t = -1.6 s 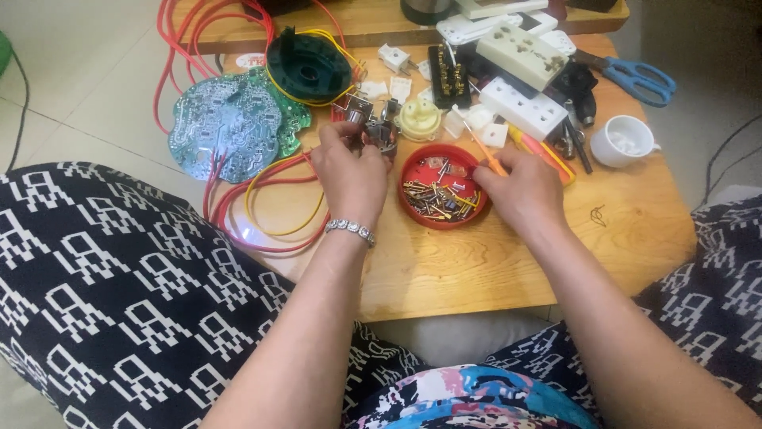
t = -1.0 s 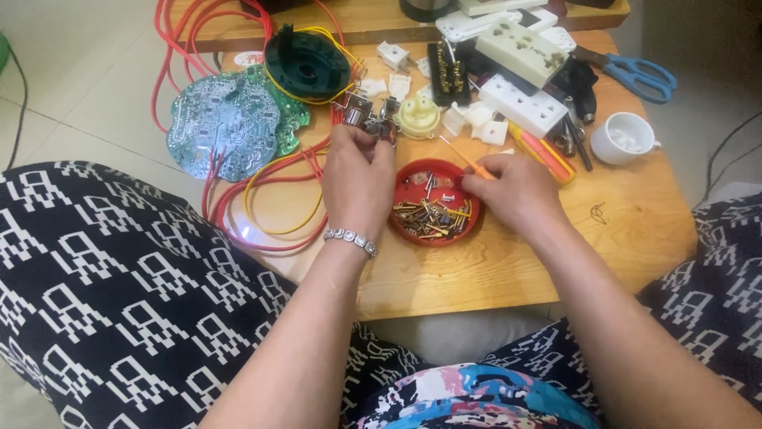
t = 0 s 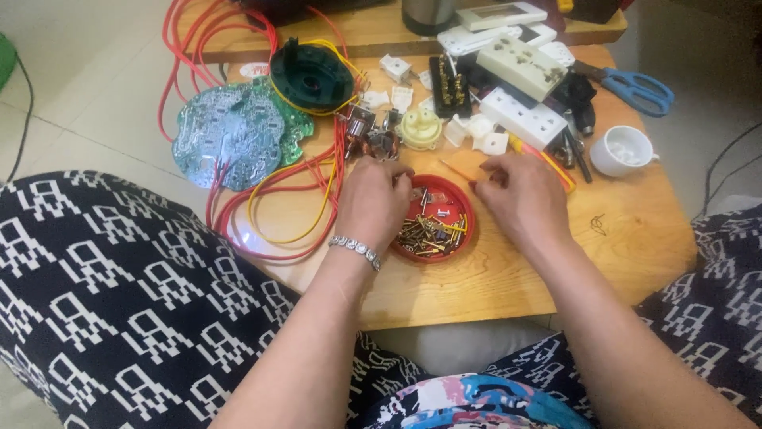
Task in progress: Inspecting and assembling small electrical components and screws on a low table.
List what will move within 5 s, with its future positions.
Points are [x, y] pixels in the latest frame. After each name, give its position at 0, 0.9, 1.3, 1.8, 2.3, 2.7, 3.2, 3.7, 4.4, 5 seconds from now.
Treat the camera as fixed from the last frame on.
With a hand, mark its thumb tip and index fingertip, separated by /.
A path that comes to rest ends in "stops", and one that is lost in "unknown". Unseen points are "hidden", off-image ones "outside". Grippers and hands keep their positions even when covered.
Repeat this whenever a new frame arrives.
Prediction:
thin orange tester screwdriver: [469, 180] [481, 188] [486, 192] stops
small white mug: [621, 150] [621, 150] [615, 149] [608, 147] [615, 166] stops
small white cotton-like wad: [623, 151] [623, 151] hidden hidden hidden [613, 156] [641, 141] [597, 105] [497, 129] hidden
left hand: [402, 178]/[410, 176] [404, 167]/[412, 162] [406, 166]/[410, 156] [406, 165]/[409, 154] [405, 167]/[409, 155] [405, 167]/[411, 157] [405, 167]/[409, 158] [365, 146]/[354, 133] [397, 159]/[373, 133] [398, 168]/[376, 132]
right hand: [482, 186]/[484, 170] [486, 163]/[476, 144] [606, 131]/[597, 128] [599, 163]/[610, 162] [628, 169]/[648, 172] [624, 162]/[637, 159] [661, 140]/[652, 124] [615, 105]/[613, 85] [504, 135]/[498, 124] [457, 151]/[454, 127]

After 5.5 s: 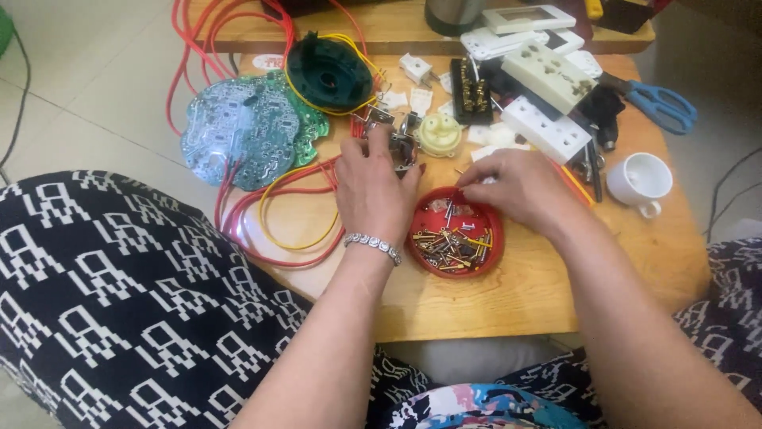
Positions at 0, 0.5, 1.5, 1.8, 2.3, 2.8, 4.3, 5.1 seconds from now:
red round dish of screws: [456, 232] [495, 205] [499, 234] [499, 234] [499, 234] [503, 225] [500, 218] [500, 218]
cream round plastic lamp holder: [439, 135] [439, 135] [443, 141] [452, 167] [444, 201] stops
left hand: [418, 171]/[389, 131] [424, 168]/[394, 137] [402, 175]/[390, 133] [401, 176]/[391, 133] [397, 181]/[388, 129] [408, 171]/[422, 150] [451, 153]/[459, 133] [461, 153]/[452, 140]
right hand: [465, 192]/[462, 187] [516, 175]/[522, 169] [433, 166]/[450, 129] [441, 199]/[452, 154] [460, 221]/[462, 158] [514, 186]/[504, 179] [487, 134]/[483, 118] [480, 163]/[473, 151]

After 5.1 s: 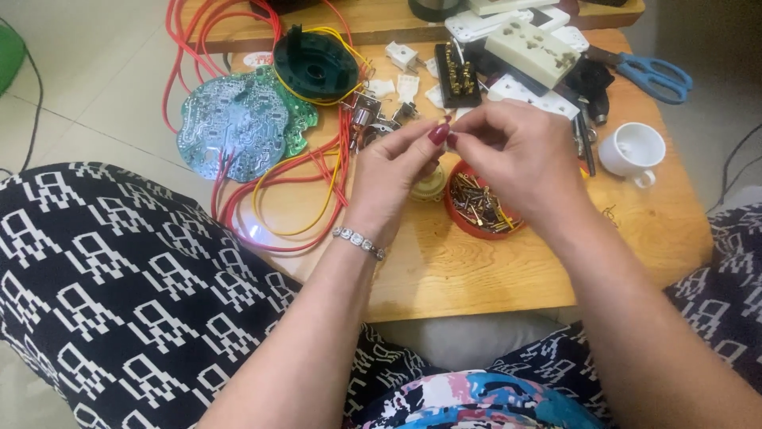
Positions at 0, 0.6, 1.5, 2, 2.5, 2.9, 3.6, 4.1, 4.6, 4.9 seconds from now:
small white cotton-like wad: [449, 127] [461, 121] [459, 132] [454, 125] [448, 131] [443, 134] [450, 146] [444, 157] [440, 158] [441, 151]
left hand: [443, 134]/[437, 123] [446, 141]/[450, 123] [451, 153]/[447, 123] [441, 137]/[441, 111] [430, 137]/[435, 115] [440, 147]/[435, 125] [439, 153]/[439, 129] [433, 152]/[443, 128] [429, 154]/[430, 135] [431, 143]/[441, 119]
right hand: [461, 142]/[453, 130] [475, 117]/[473, 109] [473, 126]/[467, 131] [464, 122]/[458, 119] [460, 129]/[454, 123] [460, 136]/[450, 125] [464, 145]/[449, 130] [459, 152]/[447, 138] [449, 148]/[442, 141] [447, 146]/[441, 132]

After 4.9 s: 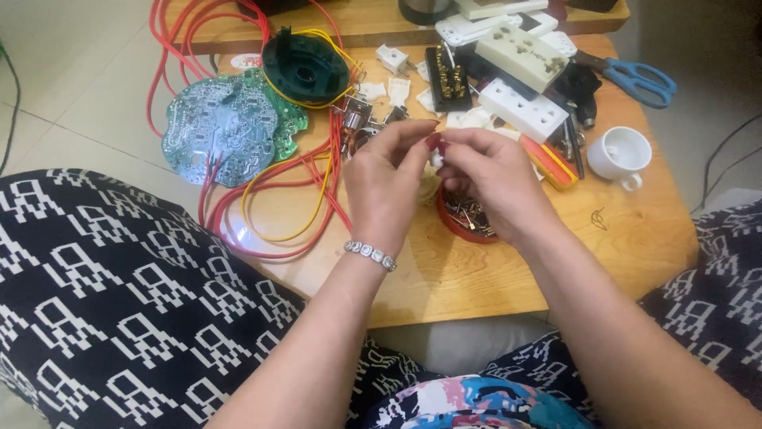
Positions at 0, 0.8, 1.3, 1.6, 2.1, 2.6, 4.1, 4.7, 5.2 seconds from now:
left hand: [426, 148]/[435, 124] [430, 158]/[431, 144] [425, 159]/[429, 150] [420, 161]/[424, 154] [430, 147]/[432, 141] [429, 157]/[429, 154] [424, 137]/[421, 140] stops
right hand: [442, 151]/[435, 136] [443, 161]/[442, 152] [444, 157]/[442, 150] [441, 160]/[443, 142] [451, 150]/[443, 138] [444, 158]/[439, 146] [440, 154]/[443, 135] [438, 157]/[436, 148] [428, 156]/[427, 142]

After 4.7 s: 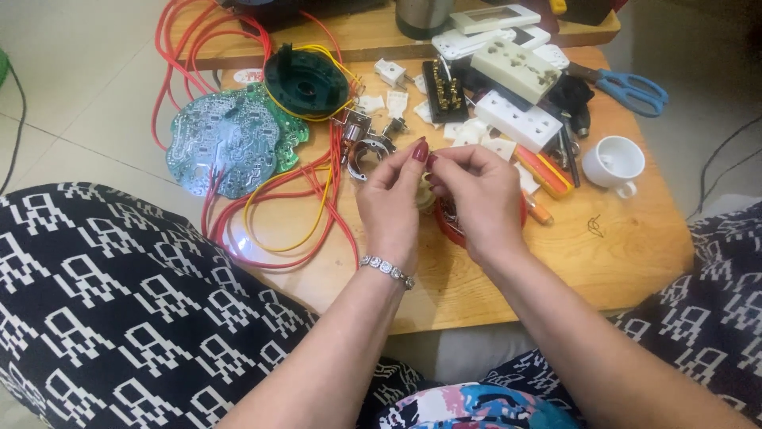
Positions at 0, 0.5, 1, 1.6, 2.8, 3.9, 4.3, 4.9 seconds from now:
small white cotton-like wad: [427, 170] hidden hidden hidden [422, 154] [422, 152] [433, 161] [417, 156]
left hand: [422, 151]/[418, 147] [419, 145]/[416, 147] [423, 149]/[419, 151] [435, 157]/[430, 158] [413, 156]/[413, 162] [415, 153]/[417, 159] [427, 153]/[423, 158] [411, 155]/[413, 160]

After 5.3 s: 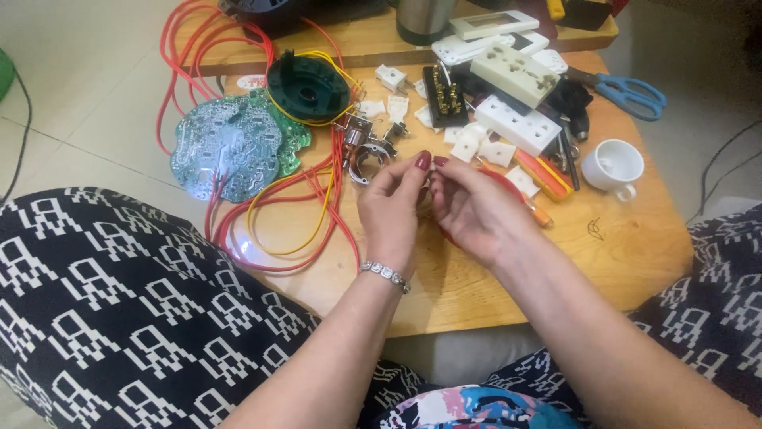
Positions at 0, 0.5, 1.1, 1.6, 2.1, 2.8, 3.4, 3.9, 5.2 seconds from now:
small white cotton-like wad: [431, 173] [422, 161] [434, 171] [427, 171] [437, 158] [425, 172] [425, 166] [421, 160] [431, 158]
left hand: [430, 161]/[426, 162] [416, 158]/[413, 161] [434, 158]/[425, 159] [428, 159]/[424, 158] [427, 160]/[425, 163] [420, 163]/[420, 171] [422, 164]/[420, 166] [416, 155]/[418, 163] [433, 166]/[427, 158]

